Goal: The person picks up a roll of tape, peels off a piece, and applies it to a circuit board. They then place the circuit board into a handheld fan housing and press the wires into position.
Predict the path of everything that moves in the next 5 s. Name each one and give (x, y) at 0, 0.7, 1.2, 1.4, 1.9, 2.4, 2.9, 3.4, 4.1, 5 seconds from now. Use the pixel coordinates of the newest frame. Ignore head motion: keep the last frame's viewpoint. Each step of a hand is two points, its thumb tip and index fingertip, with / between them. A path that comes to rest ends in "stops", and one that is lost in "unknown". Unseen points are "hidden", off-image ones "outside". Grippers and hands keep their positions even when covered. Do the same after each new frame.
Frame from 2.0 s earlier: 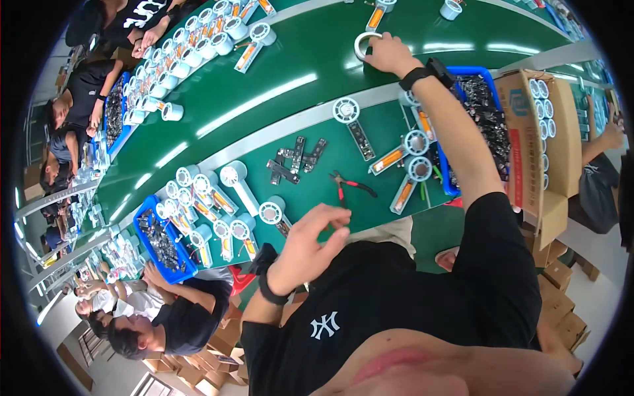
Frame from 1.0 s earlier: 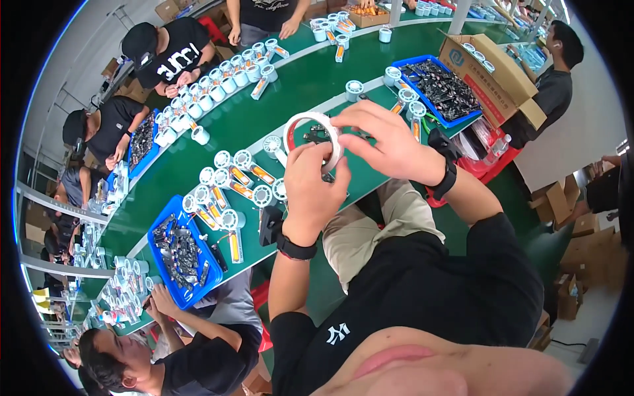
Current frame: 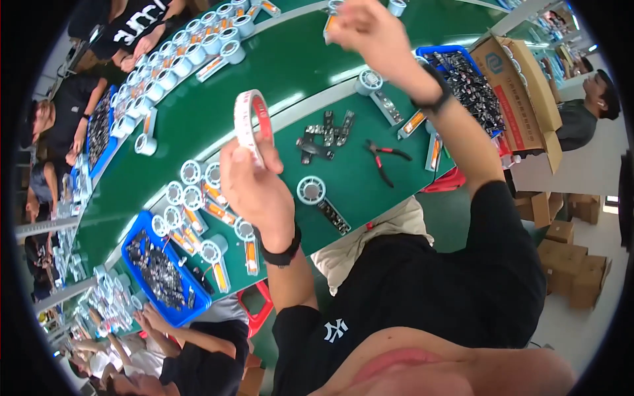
white tape roll with red core: (253, 127) (245, 77) (272, 64) (286, 70) (312, 69) (323, 72) (315, 68) (337, 65) (377, 86) (401, 105)
fan housing with orange battery: (396, 6) (396, 6) (396, 6) (396, 6) (396, 6) (396, 6) (396, 6) (345, 19) (306, 50) (287, 58)
left hand: (244, 143)/(262, 134) (246, 96)/(251, 83) (308, 81)/(294, 67) (318, 87)/(299, 71) (337, 96)/(335, 67) (335, 92)/(339, 74) (320, 96)/(322, 79) (361, 95)/(362, 74) (404, 119)/(404, 99) (433, 140)/(431, 119)
right hand: (332, 29)/(331, 16) (322, 23)/(318, 16) (319, 94)/(297, 69) (341, 102)/(324, 74) (352, 96)/(354, 78) (349, 86)/(350, 77) outside (335, 7)/outside (314, 51)/(294, 22) (289, 39)/(280, 27)

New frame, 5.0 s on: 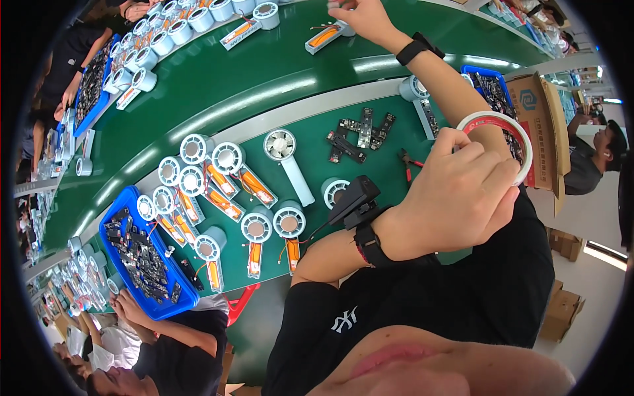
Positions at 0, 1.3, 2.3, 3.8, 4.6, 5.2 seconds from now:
white tape roll with red core: (493, 147) (476, 129) outside (576, 359) (399, 190) (408, 202)
fan housing with orange battery: (329, 36) (206, 68) stops
left hand: (504, 188)/(512, 168) (492, 165)/(485, 151) unknown
right hand: (336, 15)/outside (431, 75)/(409, 48) unknown

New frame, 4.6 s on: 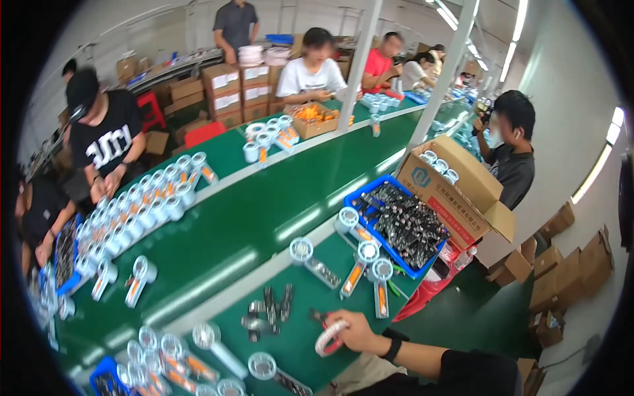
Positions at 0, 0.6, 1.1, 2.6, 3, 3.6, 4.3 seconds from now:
white tape roll with red core: (332, 339) (343, 346) (375, 330) hidden hidden hidden (442, 357)
left hand: outside (284, 303)/(281, 294) outside outside unknown
right hand: (337, 329)/(327, 323) (334, 338)/(336, 338) (365, 311)/(356, 306) (497, 395)/(494, 392) outside (499, 380)/(499, 382) (431, 360)/(420, 348)

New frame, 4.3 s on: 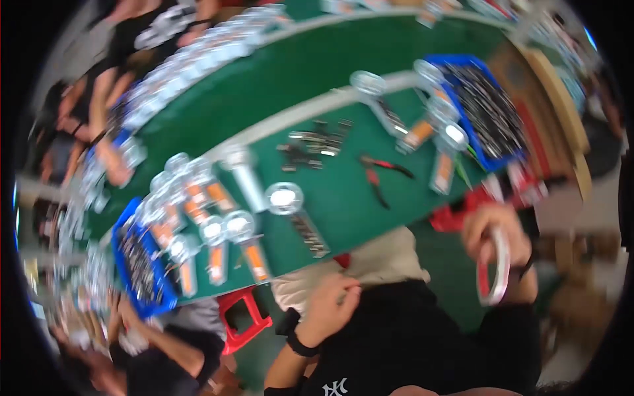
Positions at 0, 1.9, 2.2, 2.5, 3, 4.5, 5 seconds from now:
white tape roll with red core: (492, 265) (325, 177) (326, 158) (324, 151) (299, 148) (309, 175) (313, 171)
fan housing with orange battery: outside outside outside outside outside (360, 22) (355, 23)
left hand: (355, 288)/(354, 284) (360, 200)/(354, 177) (359, 183)/(353, 157) (351, 182)/(351, 155) (326, 170)/(326, 151) (336, 199)/(324, 183) (336, 195)/(326, 181)
right hand: (480, 261)/(473, 240) (364, 192)/(357, 163) (359, 186)/(354, 159) (357, 176)/(353, 150) (333, 163)/(330, 153) (362, 30)/(362, 21) (356, 26)/(365, 22)

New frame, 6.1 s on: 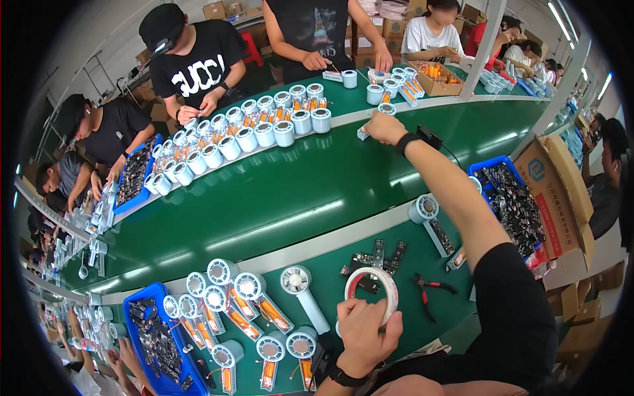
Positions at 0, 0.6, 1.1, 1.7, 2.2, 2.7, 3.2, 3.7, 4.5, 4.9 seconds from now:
white tape roll with red core: (371, 295) (354, 291) (362, 289) (357, 288) (357, 279) (369, 283) (356, 287) (371, 303) (374, 296) (369, 290)
fan housing with orange battery: (374, 123) (320, 139) stops
small piece of white tape: hidden hidden hidden hidden hidden (386, 303) (359, 95) (352, 66) (348, 67) hidden
left hand: (399, 315)/(390, 301) (382, 307)/(373, 292) (381, 307)/(377, 288) (378, 305)/(376, 285) (378, 297)/(376, 277) (379, 303)/(381, 284) (353, 312)/(362, 294) (372, 318)/(366, 305) (382, 314)/(380, 304) (390, 318)/(382, 300)
right hand: (366, 131)/(372, 132) (387, 317)/(380, 304) (393, 317)/(384, 303) (390, 311)/(386, 295) (389, 295)/(390, 282) (390, 306)/(392, 305) (365, 97)/(364, 92) (362, 58)/(361, 73) (360, 55)/(354, 69) (352, 81)/(354, 83)

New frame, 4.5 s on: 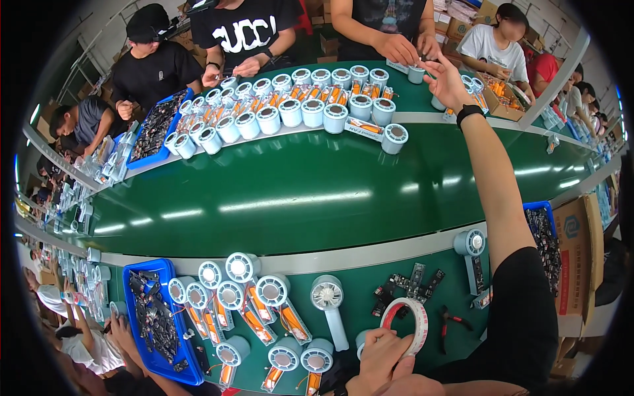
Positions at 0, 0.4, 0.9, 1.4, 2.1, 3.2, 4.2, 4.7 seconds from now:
white tape roll with red core: (404, 326) (403, 320) (427, 361) (429, 350) (426, 352) (433, 352) (432, 215) (454, 115)
fan housing with black circuit board: hidden hidden (376, 354) (365, 354) (385, 338) (427, 207) (422, 252) (422, 252)
left hand: (409, 348)/(408, 335) (414, 352)/(413, 334) (411, 376)/(414, 370) (383, 377)/(376, 368) (388, 363)/(382, 353) (417, 365)/(424, 351) (409, 361)/(411, 348) (408, 358)/(410, 348)
right hand: (438, 53)/(427, 65) (426, 79)/(427, 82) (449, 371)/(442, 359) (444, 340)/(450, 329) (421, 312)/(411, 305) (447, 198)/(438, 182) (450, 194)/(442, 199) (454, 181)/(449, 171)

